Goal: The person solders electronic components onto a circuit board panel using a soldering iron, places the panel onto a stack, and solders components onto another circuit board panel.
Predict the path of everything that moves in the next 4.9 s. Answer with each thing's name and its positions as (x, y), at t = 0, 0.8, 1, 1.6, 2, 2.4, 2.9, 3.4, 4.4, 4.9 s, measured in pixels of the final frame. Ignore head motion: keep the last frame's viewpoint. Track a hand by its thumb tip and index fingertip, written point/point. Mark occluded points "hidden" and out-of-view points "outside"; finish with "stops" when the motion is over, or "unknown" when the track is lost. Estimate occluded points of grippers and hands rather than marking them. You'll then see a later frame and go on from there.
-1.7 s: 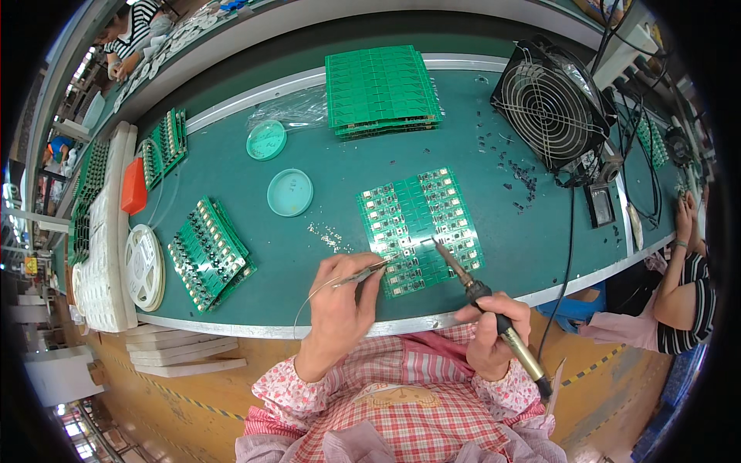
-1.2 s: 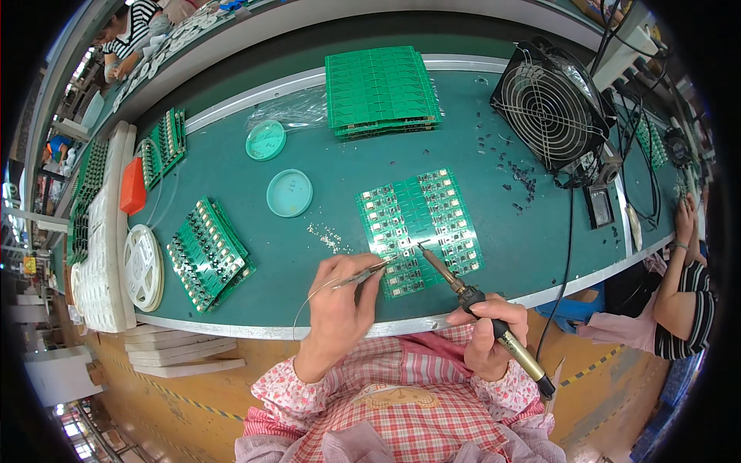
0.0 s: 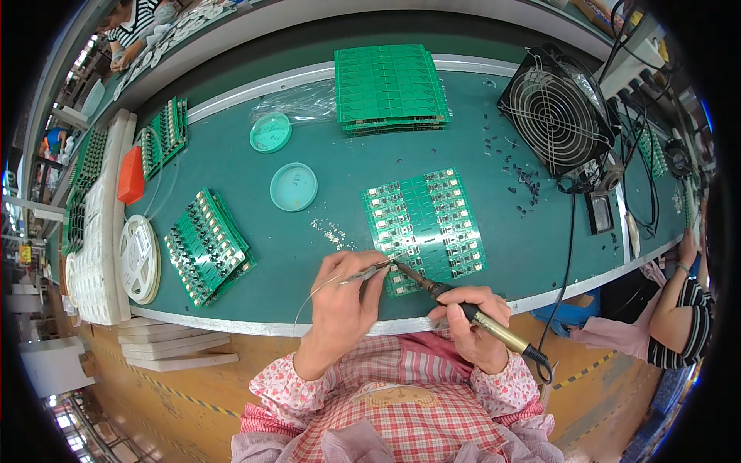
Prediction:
soldering iron: (465, 309) (458, 316) (452, 324) (467, 287) (482, 278) (483, 289) (482, 290) (483, 292) (481, 292) (490, 325)
metal tweezers: (364, 273) (365, 273) (366, 272) (364, 277) (329, 260) (319, 263) (319, 267) (335, 273) (363, 281) (364, 281)
thin solder wire: (317, 289) (317, 290) (318, 288) (317, 294) (288, 279) (281, 287) (282, 289) (294, 292) (318, 295) (319, 296)
left hand: (379, 272)/(382, 263) (379, 273)/(383, 262) (379, 271)/(382, 261) (377, 276)/(379, 269) (348, 264)/(348, 256) (336, 265)/(336, 259) (335, 267)/(336, 260) (352, 274)/(354, 267) (378, 281)/(382, 271) (379, 281)/(383, 271)
right hand: (442, 307)/(444, 298) (423, 315)/(430, 300) (422, 316)/(430, 301) (447, 299)/(455, 278) (463, 285)/(471, 267) (465, 293)/(472, 279) (465, 292)/(471, 279) (463, 293)/(471, 280) (461, 295)/(468, 281) (483, 335)/(483, 321)

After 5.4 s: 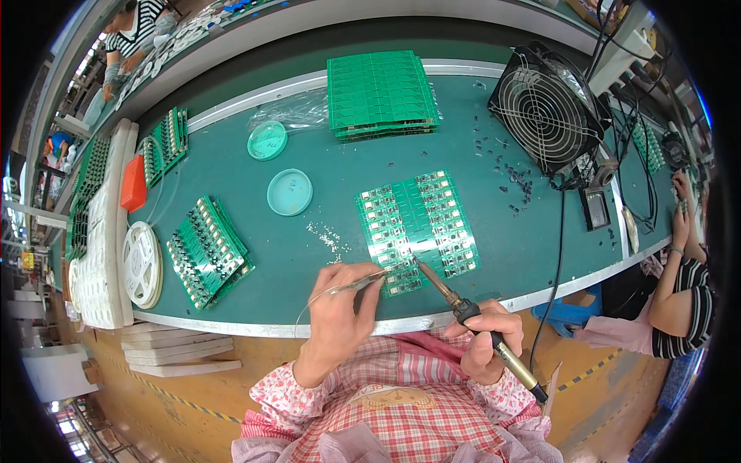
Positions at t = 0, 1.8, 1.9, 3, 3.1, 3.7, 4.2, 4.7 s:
soldering iron: (478, 322) (460, 285) (456, 279) (454, 272) (454, 271) (459, 275) stops
metal tweezers: (359, 282) (346, 282) (321, 280) (313, 272) (313, 272) (331, 274) stops
thin solder wire: (315, 297) (302, 300) (283, 295) (277, 293) (278, 293) (292, 293) stops
left hand: (374, 283)/(377, 272) (363, 283)/(363, 275) (345, 279)/(344, 270) (331, 273)/(328, 266) (331, 273)/(329, 265) (346, 276)/(349, 270) stops
right hand: (470, 334)/(471, 320) (432, 301)/(448, 272) (427, 294)/(444, 258) unknown

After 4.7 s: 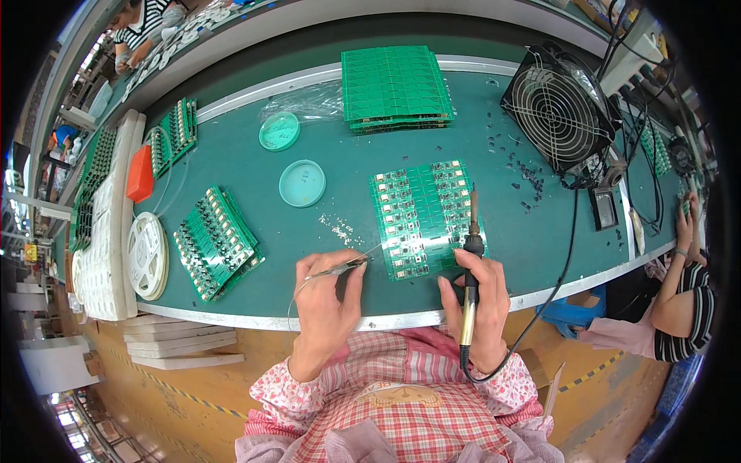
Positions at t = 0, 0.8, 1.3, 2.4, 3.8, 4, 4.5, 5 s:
soldering iron: (471, 273) (484, 292) (482, 292) (486, 322) (474, 320) (472, 317) (489, 312) (490, 308)
metal tweezers: (342, 267) (364, 275) (366, 277) (367, 277) (373, 275) (362, 275) (336, 273) (321, 261)
thin solder wire: (302, 286) (322, 289) (324, 290) (324, 292) (327, 288) (319, 289) (299, 290) (290, 281)
left hand: (357, 270)/(358, 264) (379, 276)/(383, 265) (382, 277)/(385, 267) stops
right hand: (442, 284)/(459, 252) (461, 290)/(470, 276) (460, 292)/(469, 276) (472, 333)/(473, 319) (452, 319)/(452, 311) (449, 316)/(449, 308) (476, 315)/(472, 306) (477, 309)/(475, 302)

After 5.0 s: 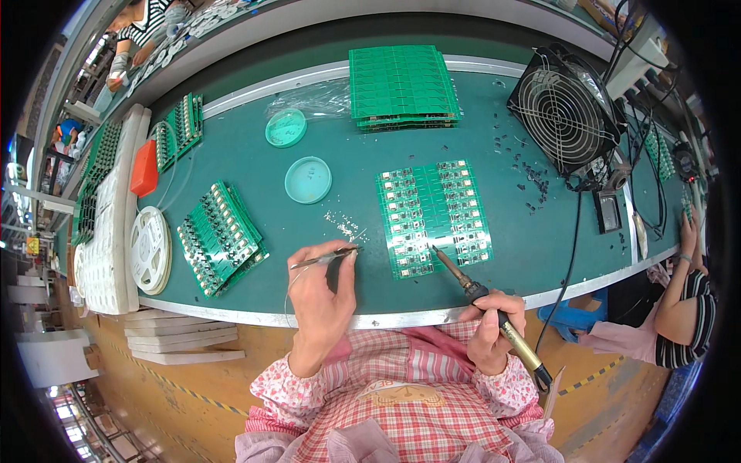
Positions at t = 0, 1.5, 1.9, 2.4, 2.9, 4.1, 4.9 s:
soldering iron: (493, 309) (496, 312) (466, 315) (491, 321) (494, 320) (482, 340) (485, 340)
metal tweezers: (325, 258) (342, 249) (314, 249) (358, 276) (369, 287) (359, 282) (374, 286)
thin solder wire: (294, 278) (304, 272) (311, 279) (319, 288) (328, 297) hidden (331, 298)
left hand: (348, 259)/(346, 251) (361, 250)/(360, 243) (327, 248)/(326, 241) (374, 274)/(376, 267) (384, 285)/(388, 275) (378, 282)/(382, 277) (389, 286)/(393, 276)
right hand: (481, 309)/(478, 302) (481, 310)/(481, 302) (451, 305)/(454, 299) (480, 316)/(472, 308) (483, 319)/(481, 309) (458, 334)/(459, 324) (472, 350)/(471, 337)

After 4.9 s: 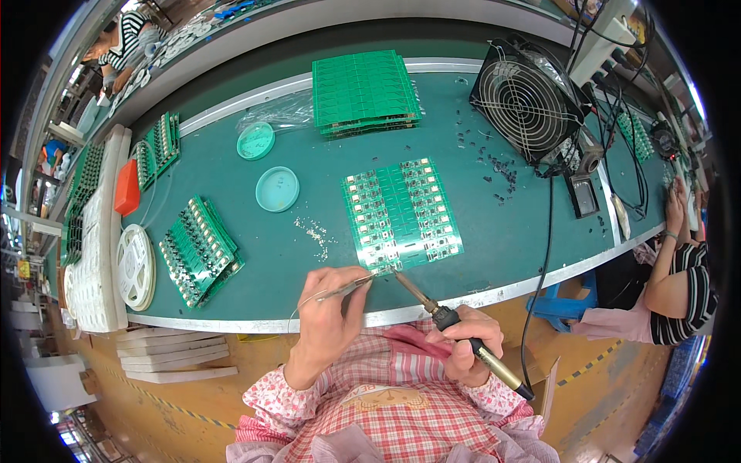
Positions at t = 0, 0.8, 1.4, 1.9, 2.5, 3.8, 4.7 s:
soldering iron: (461, 332) (442, 327) (444, 335) (439, 331) (433, 331) (488, 254) (425, 172)
metal tweezers: (347, 287) (348, 287) (349, 285) (348, 287) (349, 287) (341, 282) (168, 279)
green circuit board panel: (402, 215) (402, 215) (402, 215) (402, 215) (402, 215) (407, 213) (209, 235)
left hand: (363, 286)/(365, 276) (360, 285)/(363, 274) (362, 284)/(364, 274) (363, 285)/(365, 275) (363, 285)/(364, 275) (363, 284)/(362, 277) (198, 274)/(194, 264)
right hand: (449, 343)/(447, 331) (423, 328)/(422, 320) (425, 336)/(426, 330) (426, 333)/(423, 324) (422, 335)/(419, 327) (456, 260)/(475, 238) (399, 183)/(406, 150)

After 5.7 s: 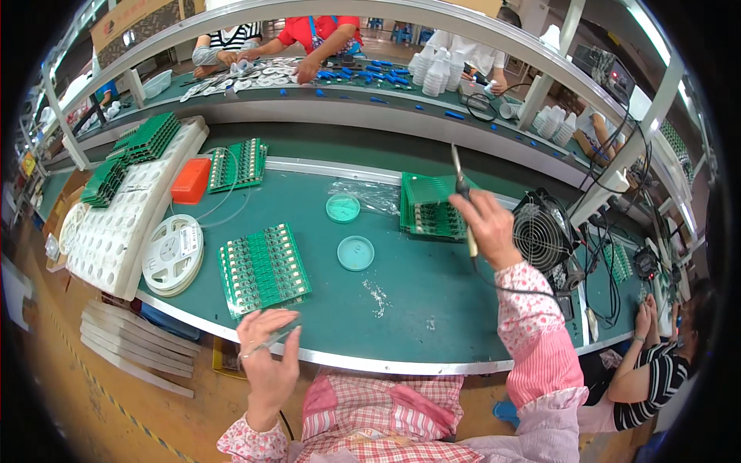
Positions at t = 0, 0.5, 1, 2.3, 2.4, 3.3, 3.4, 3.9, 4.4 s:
soldering iron: (465, 203) (546, 309) (472, 310) (479, 336) (479, 337) (478, 341) (486, 342) (488, 353) (484, 350)
metal tweezers: (272, 339) (343, 342) (364, 338) (340, 319) (340, 319) (380, 314) (383, 315) (388, 318) (389, 318)
thin solder wire: hidden (308, 348) (330, 341) (313, 324) (313, 324) (348, 322) (351, 322) (357, 325) (358, 324)
green circuit board panel: (437, 189) (473, 329) (444, 342) (441, 337) (441, 337) (441, 339) (442, 340) (442, 337) (446, 332)
left hand: (295, 332)/(290, 321) (359, 342)/(362, 331) (376, 344)/(378, 334) (358, 325)/(358, 318) (358, 325)/(358, 319) (392, 319)/(394, 312) (397, 321)/(399, 313) stops
right hand: (467, 213)/(455, 198) (522, 306)/(524, 290) (460, 319)/(461, 306) (462, 351)/(469, 327) (462, 351)/(469, 327) (458, 354)/(469, 330) (463, 354)/(475, 331) (470, 355)/(479, 338) (468, 352)/(473, 340)

